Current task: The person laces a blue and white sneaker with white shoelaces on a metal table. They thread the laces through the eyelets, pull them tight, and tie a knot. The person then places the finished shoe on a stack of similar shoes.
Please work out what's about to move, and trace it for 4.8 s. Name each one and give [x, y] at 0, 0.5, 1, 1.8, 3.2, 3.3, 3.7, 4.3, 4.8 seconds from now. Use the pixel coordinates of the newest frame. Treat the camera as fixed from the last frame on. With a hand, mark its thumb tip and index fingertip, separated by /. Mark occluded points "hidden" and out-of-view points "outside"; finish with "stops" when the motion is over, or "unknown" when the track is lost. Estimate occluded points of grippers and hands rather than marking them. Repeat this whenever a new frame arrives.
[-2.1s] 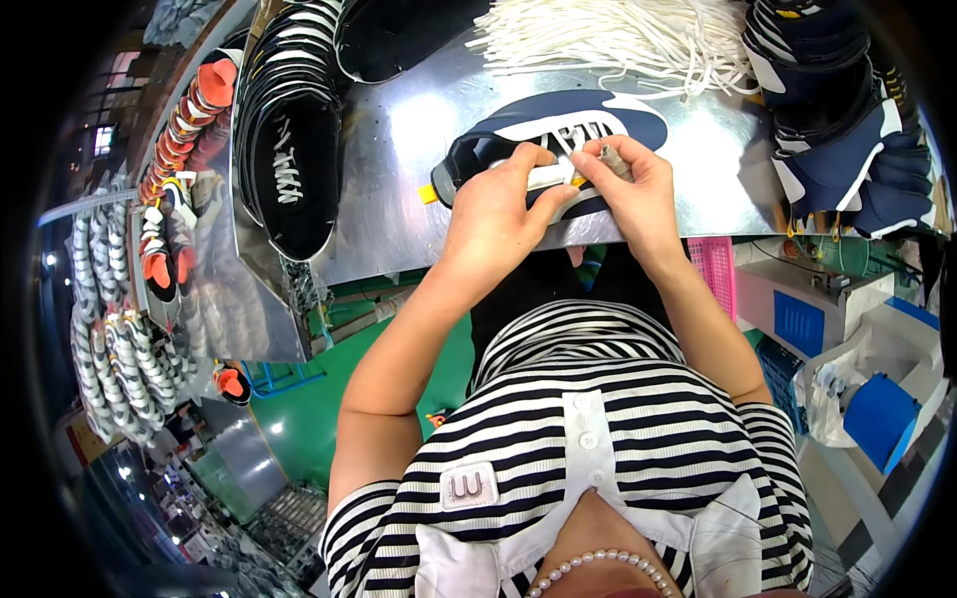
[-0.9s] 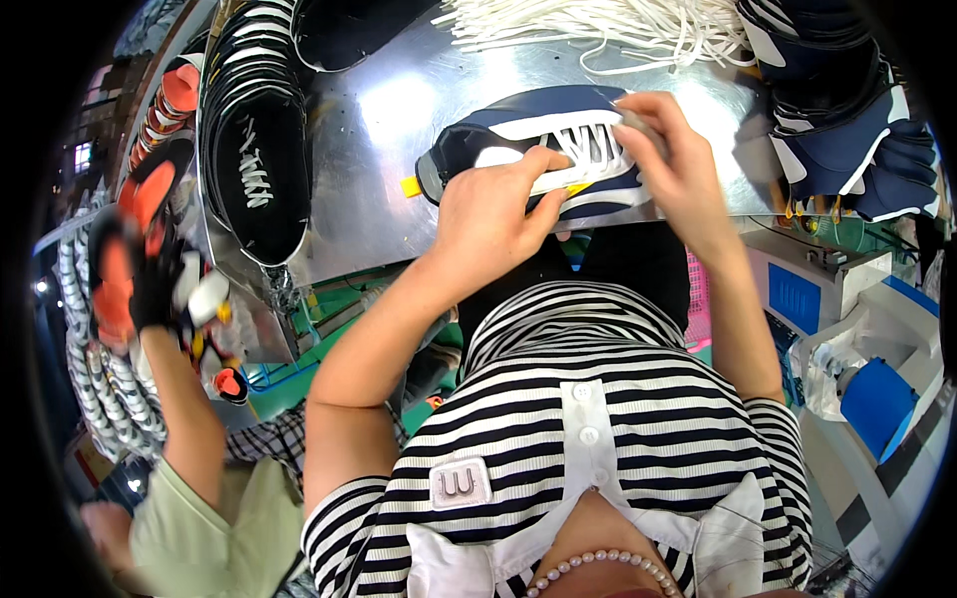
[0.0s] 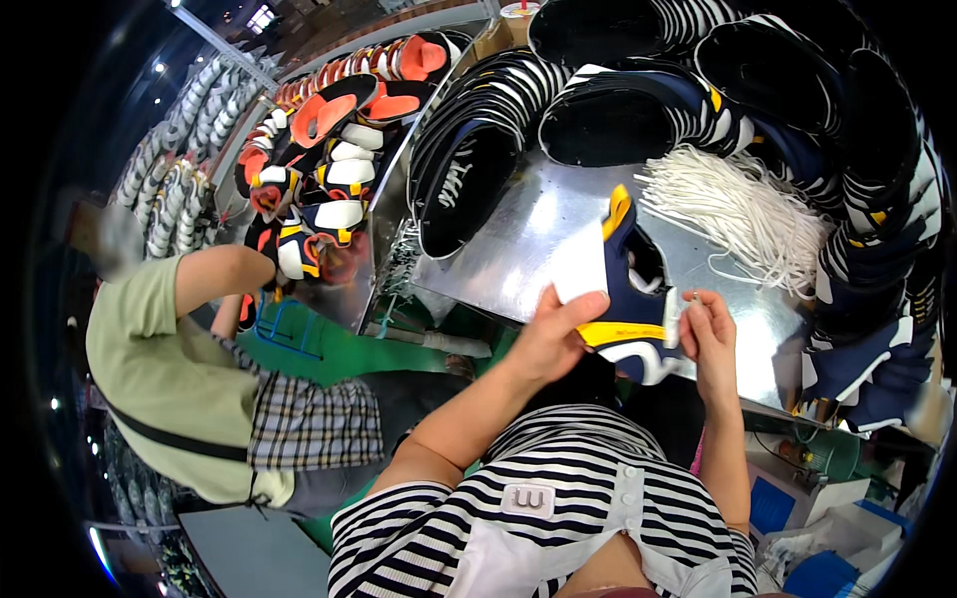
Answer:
navy and white sneaker upper: [628, 292] [448, 185] [467, 192] stops
navy and white sneaker upper: [610, 120] [610, 120] [615, 122] [603, 143] [616, 247] [639, 258] [642, 294] [655, 283] [653, 281]
white shoelace: hidden hidden [722, 177] [835, 452] [668, 364] [689, 368] [697, 330] [688, 325] [679, 336]
small lacing hook tool: [688, 303] [706, 315] hidden hidden [703, 348] [732, 351] [721, 313] [716, 302] [702, 313]
left hand: [598, 303]/[614, 283] [496, 155]/[475, 148] [567, 138]/[543, 111] [564, 174]/[530, 157] [549, 244]/[572, 238] [577, 256]/[604, 237] [643, 237]/[642, 220] [680, 259]/[686, 297] [677, 294]/[685, 289]
right hand: [693, 305]/[686, 298] [692, 307]/[696, 307] [707, 165]/[710, 161] unknown

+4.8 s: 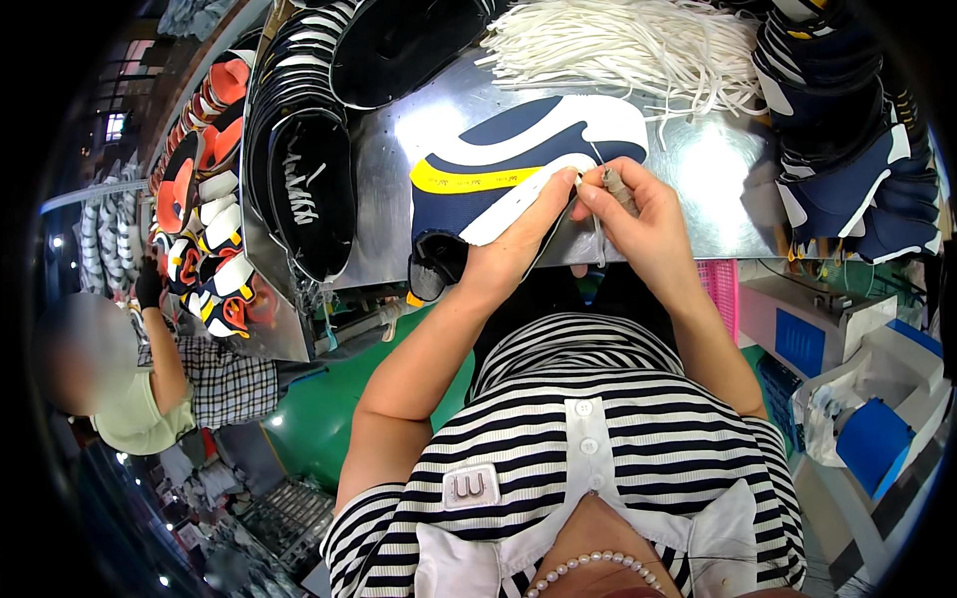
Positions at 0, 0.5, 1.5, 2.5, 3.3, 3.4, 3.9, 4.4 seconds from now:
white shoelace: [597, 224] [572, 225] [570, 222] [610, 211] [655, 191] [685, 197] [803, 234] [594, 181]
small lacing hook tool: [615, 184] [605, 197] [667, 130] [634, 161] [727, 154] [794, 153] [845, 229] [630, 128]
left hand: [565, 178]/[576, 166] [561, 195]/[563, 178] [531, 222]/[521, 198] [539, 214]/[535, 190] [550, 204]/[545, 186] [544, 204]/[539, 187] [537, 195]/[536, 179] [574, 194]/[554, 187]
right hand: [583, 189]/[583, 191] [605, 198]/[604, 197] [627, 137]/[630, 132] [597, 172]/[597, 164] [701, 152]/[709, 115] [776, 162]/[773, 119] [807, 249]/[793, 182] [591, 131]/[593, 110]

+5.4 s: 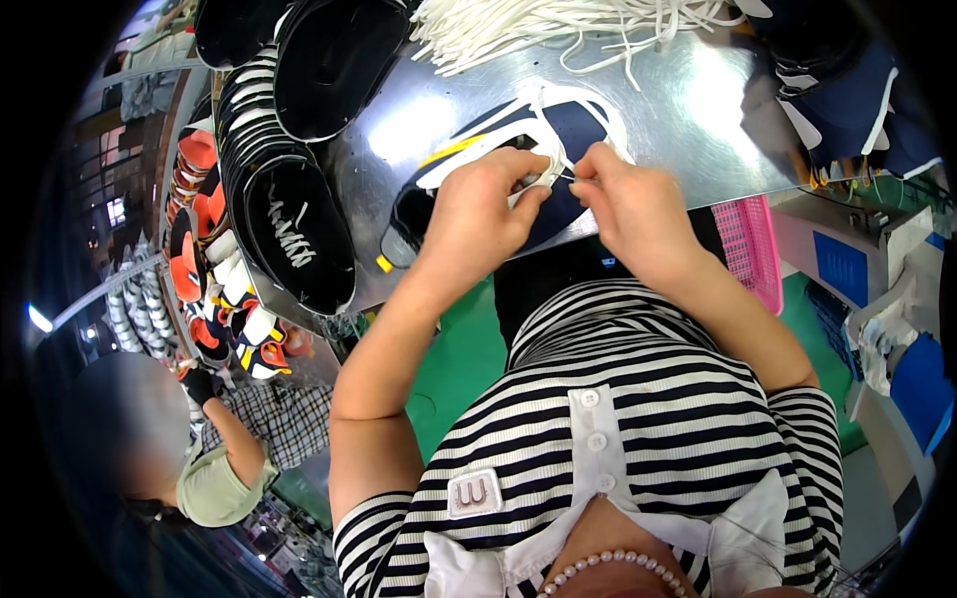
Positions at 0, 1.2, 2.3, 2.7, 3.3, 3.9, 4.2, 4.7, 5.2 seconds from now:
navy and white sneaker upper: [505, 172] [526, 152] [535, 181] [519, 170] [570, 131] [566, 123] [577, 134] [550, 156] [564, 150]
white shoelace: [561, 135] [578, 206] [582, 202] [540, 190] [456, 120] [611, 192] [617, 113] [616, 164] [624, 175]
small lacing hook tool: [576, 178] [660, 114] [648, 135] [656, 130] [701, 106] [689, 101] [664, 143] [638, 128] [657, 149]
left hand: [544, 190]/[542, 163] [547, 168]/[535, 147] [552, 175]/[547, 163] [476, 176]/[471, 173] [310, 149]/[304, 153] [518, 208]/[497, 199] [602, 127]/[596, 109] [572, 103]/[581, 128] [585, 133]/[572, 134]
right hand: [576, 185]/[589, 177] [608, 137]/[639, 104] [603, 151]/[630, 131] [605, 149]/[634, 127] [655, 114]/[689, 113] [665, 100]/[693, 97] [630, 141]/[622, 124] [602, 133]/[617, 98] [633, 147]/[638, 137]

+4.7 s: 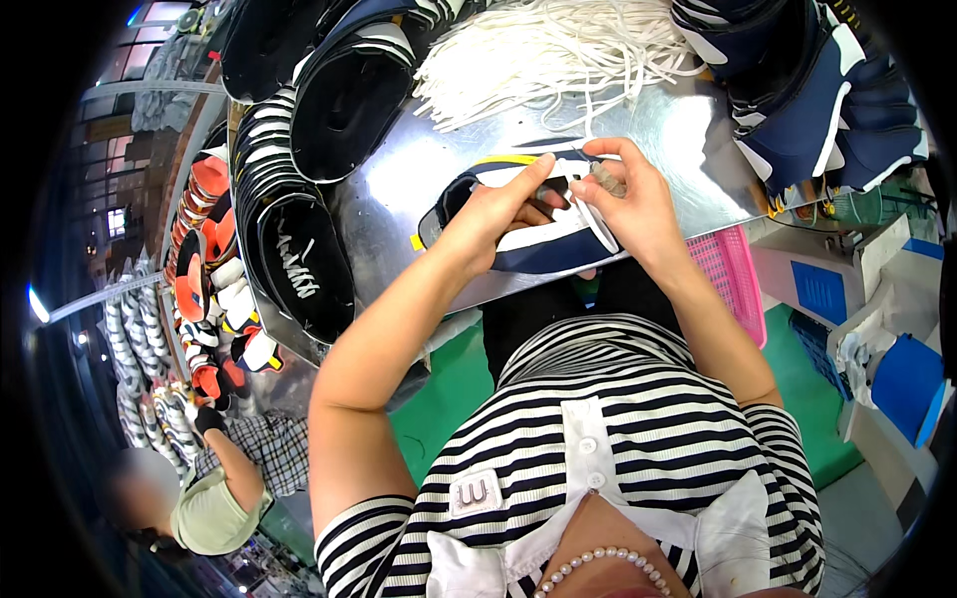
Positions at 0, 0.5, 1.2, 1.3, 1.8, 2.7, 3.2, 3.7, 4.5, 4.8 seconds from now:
navy and white sneaker upper: [531, 206] [542, 201] [540, 196] [532, 205] [536, 214] [540, 207] [530, 220] [530, 229] [539, 246] [539, 243]
white shoelace: [588, 212] [594, 221] [601, 201] [590, 209] [393, 217] [571, 203] [576, 222] [571, 245] [587, 258] [585, 257]
small lacing hook tool: [607, 179] [622, 197] [606, 142] [581, 151] [578, 132] [589, 236] [638, 220] [572, 225] [604, 211] [610, 231]
left hand: [549, 160]/[559, 181] [560, 186]/[549, 187] [555, 200]/[557, 203] [563, 206]/[555, 186] [257, 280]/[261, 262] [564, 234]/[544, 220] [560, 255]/[539, 233] [564, 275]/[547, 255] [560, 237]/[528, 195] [558, 231]/[526, 189]
right hand: [576, 185]/[590, 153] [600, 197]/[605, 188] [596, 158]/[592, 149] [582, 157]/[576, 146] [579, 138]/[588, 124] [594, 239]/[597, 225] [596, 238]/[603, 220] [587, 206]/[563, 189] [582, 222]/[591, 194] [588, 233]/[597, 221]

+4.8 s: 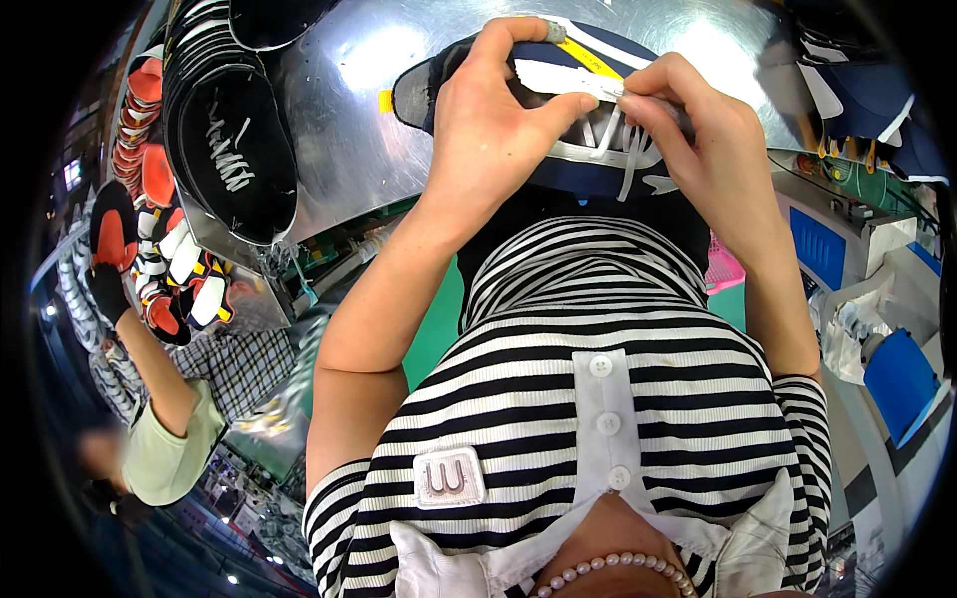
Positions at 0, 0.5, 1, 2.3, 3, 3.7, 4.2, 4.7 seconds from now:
navy and white sneaker upper: [553, 108] [547, 90] [550, 67] [569, 61] [565, 66] [555, 49] [535, 13] [509, 19]
white shoelace: [616, 135] [580, 106] [604, 70] [602, 38] [626, 65] [626, 89] [616, 98] [604, 71]
small lacing hook tool: [658, 108] [666, 80] [672, 58] hidden [687, 115] [687, 151] [628, 219] [640, 137]
left hand: [580, 98]/[542, 40] [552, 72]/[528, 34] [535, 59]/[500, 4] [567, 38]/outside [603, 123]/[590, 92] [586, 83]/[573, 58] [585, 43]/[564, 15] [576, 71]/[566, 64]
right hand: [629, 104]/[641, 92] [589, 76]/[600, 64] [649, 56]/[659, 37] [664, 30]/[656, 24] [664, 120]/[682, 101] [635, 147]/[647, 134] [625, 220]/[641, 206] [616, 31]/[631, 47]

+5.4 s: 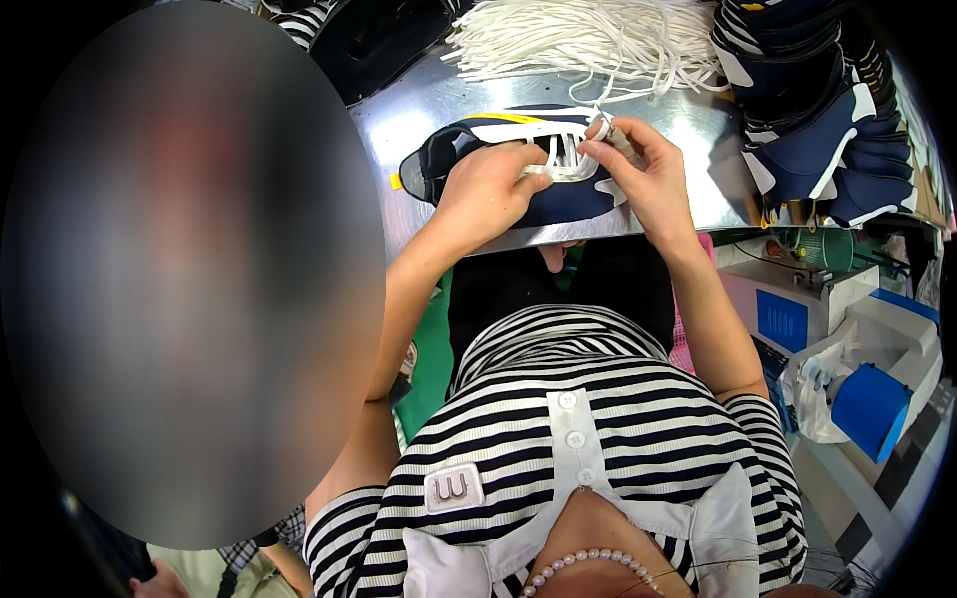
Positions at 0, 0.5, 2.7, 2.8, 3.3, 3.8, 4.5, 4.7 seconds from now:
navy and white sneaker upper: [523, 164] [519, 169] [533, 203] [530, 203] [525, 201] [521, 192] [532, 195] [528, 196]
white shoelace: [576, 154] [572, 156] [577, 210] [575, 208] [572, 206] [551, 210] [551, 192] hidden
small lacing hook tool: [619, 142] [608, 146] [608, 169] [603, 164] [615, 194] [621, 181] [627, 167] hidden
left hand: [545, 182]/[540, 167] [559, 189]/[541, 174] [562, 200]/[519, 141] [559, 197]/[520, 144] [558, 190]/[534, 160] [543, 198]/[536, 163] [529, 210]/[514, 159] [514, 199]/[505, 153]
right hand: [586, 148]/[585, 138] [578, 142]/[586, 130] [572, 181]/[576, 167] [568, 176]/[573, 163] [589, 187]/[597, 174] [561, 185]/[569, 171] [589, 169]/[589, 153] [539, 205]/[528, 191]

